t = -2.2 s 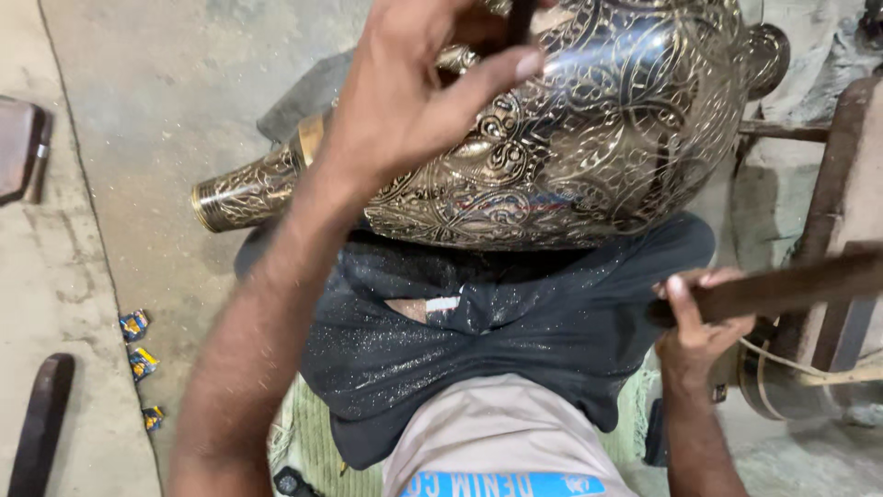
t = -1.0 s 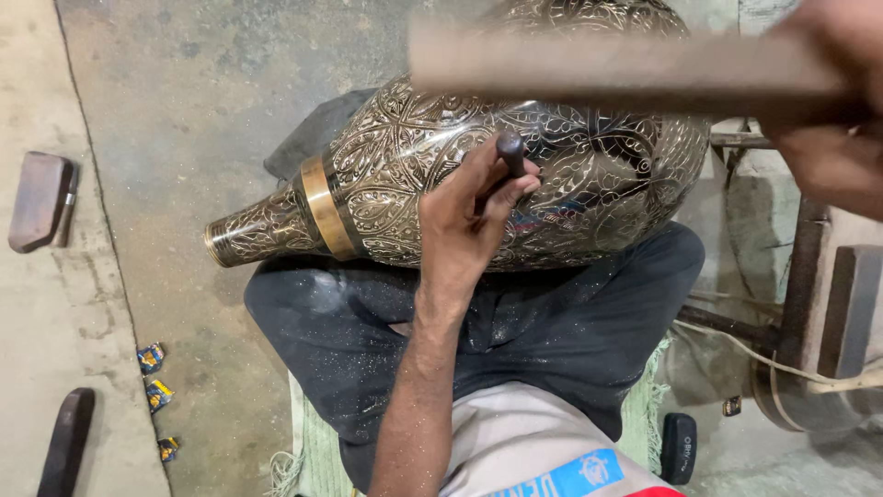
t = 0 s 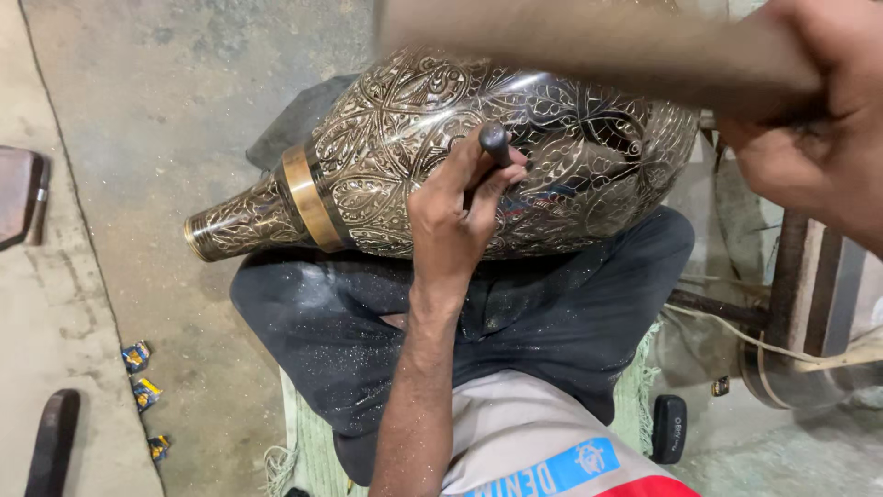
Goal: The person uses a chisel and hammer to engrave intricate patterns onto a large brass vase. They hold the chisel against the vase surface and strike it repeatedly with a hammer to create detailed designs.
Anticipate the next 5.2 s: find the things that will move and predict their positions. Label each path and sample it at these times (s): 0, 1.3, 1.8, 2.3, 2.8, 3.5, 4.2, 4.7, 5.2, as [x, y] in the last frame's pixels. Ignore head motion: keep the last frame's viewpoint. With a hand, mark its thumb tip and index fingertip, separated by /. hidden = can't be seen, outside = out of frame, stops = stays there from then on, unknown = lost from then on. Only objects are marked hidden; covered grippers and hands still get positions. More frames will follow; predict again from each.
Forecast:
dark metal chisel: [494, 148] [466, 201] [466, 202] [324, 121] [570, 150] [576, 183] [589, 198] [591, 205] [589, 207]
flat wooden hammer stick: [607, 44] [536, 148] [557, 144] [798, 91] [699, 196] [777, 253] [692, 197] [783, 261] [747, 278]
left hand: [506, 163]/[500, 136] [496, 170]/[494, 156] [491, 177]/[488, 163] [369, 138]/[333, 99] [540, 152]/[589, 134] [552, 176]/[600, 170] [555, 199]/[613, 188] [553, 210]/[613, 194] [557, 205]/[613, 204]
right hand: [721, 123]/[711, 68] [697, 157]/[677, 103] [702, 151]/[680, 94] [730, 166]/[766, 110] [686, 280]/[711, 242] [676, 261]/[705, 258] [652, 266]/[676, 255] [656, 266]/[679, 281] [652, 255]/[667, 259]

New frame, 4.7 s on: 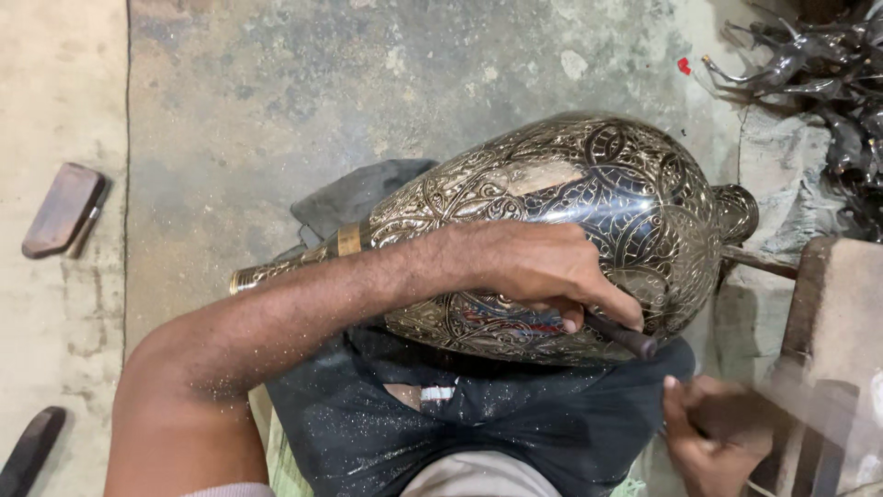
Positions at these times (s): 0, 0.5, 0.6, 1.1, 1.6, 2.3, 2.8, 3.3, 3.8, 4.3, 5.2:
dark metal chisel: [620, 333] [616, 332] [616, 337] [600, 320] [626, 330] [623, 212] [574, 242] [572, 234] stops
flat wooden hammer stick: [786, 411] [752, 422] [760, 416] [670, 365] [729, 355] [775, 383] [711, 303] [680, 255] [827, 229] [791, 224] [655, 236]
left hand: [583, 328]/[642, 328] [586, 323]/[639, 335] [587, 324]/[640, 335] [590, 320]/[639, 333] [589, 319]/[644, 316] [605, 254]/[643, 217] [553, 257]/[584, 224] [553, 255]/[579, 218] [547, 254]/[567, 216] [545, 251]/[573, 219] [541, 248]/[569, 227]
right hand: [664, 389]/[686, 409] [662, 379]/[676, 386] [664, 378]/[675, 389] [678, 378]/[689, 368] [688, 373]/[706, 374] [680, 375]/[699, 382] [669, 365]/[684, 348] [724, 307]/[738, 285] [729, 306]/[738, 287] [719, 297]/[725, 279] [698, 301]/[698, 279]

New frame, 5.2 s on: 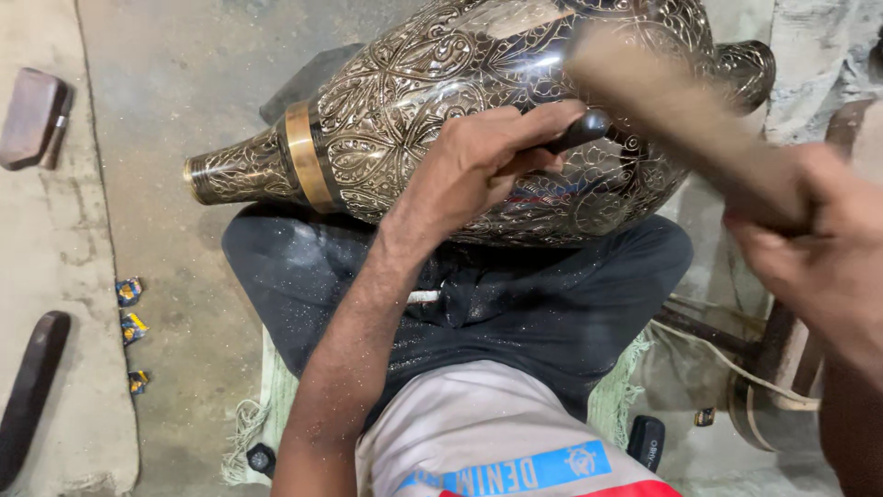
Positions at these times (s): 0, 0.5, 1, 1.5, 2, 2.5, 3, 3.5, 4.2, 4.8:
dark metal chisel: [577, 133] [580, 140] [582, 137] [579, 152] [586, 151] [563, 159] [576, 119] [571, 117] [573, 139] [551, 167]
flat wooden hammer stick: [690, 131] [839, 154] [840, 162] [712, 158] [771, 147] [708, 160] [762, 128] [735, 75] [660, 94] [667, 123]
left hand: [546, 153]/[577, 119] [560, 168]/[582, 115] [560, 168]/[583, 120] [553, 176]/[585, 128] [541, 175]/[582, 127] [544, 170]/[577, 132] [573, 142]/[581, 81] [569, 144]/[580, 90] [588, 151]/[588, 111] [591, 152]/[593, 133]
right hand: [739, 209]/[742, 181] [743, 218]/[748, 188] [760, 212]/[773, 204] [755, 203]/[772, 199] [781, 201]/[791, 184] [785, 223]/[806, 186] [819, 226]/[837, 191] [838, 166]/[844, 126] [833, 182]/[847, 122] [847, 192]/[862, 156]

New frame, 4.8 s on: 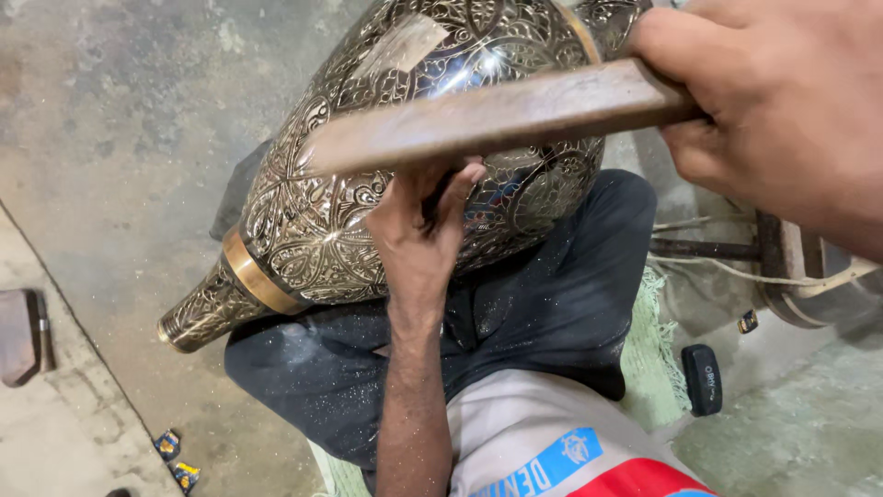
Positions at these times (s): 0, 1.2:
dark metal chisel: [436, 193] [435, 153]
flat wooden hammer stick: [504, 117] [523, 50]
left hand: [464, 164]/[454, 150] [447, 171]/[444, 137]
right hand: [675, 108]/[667, 75] [655, 119]/[652, 73]

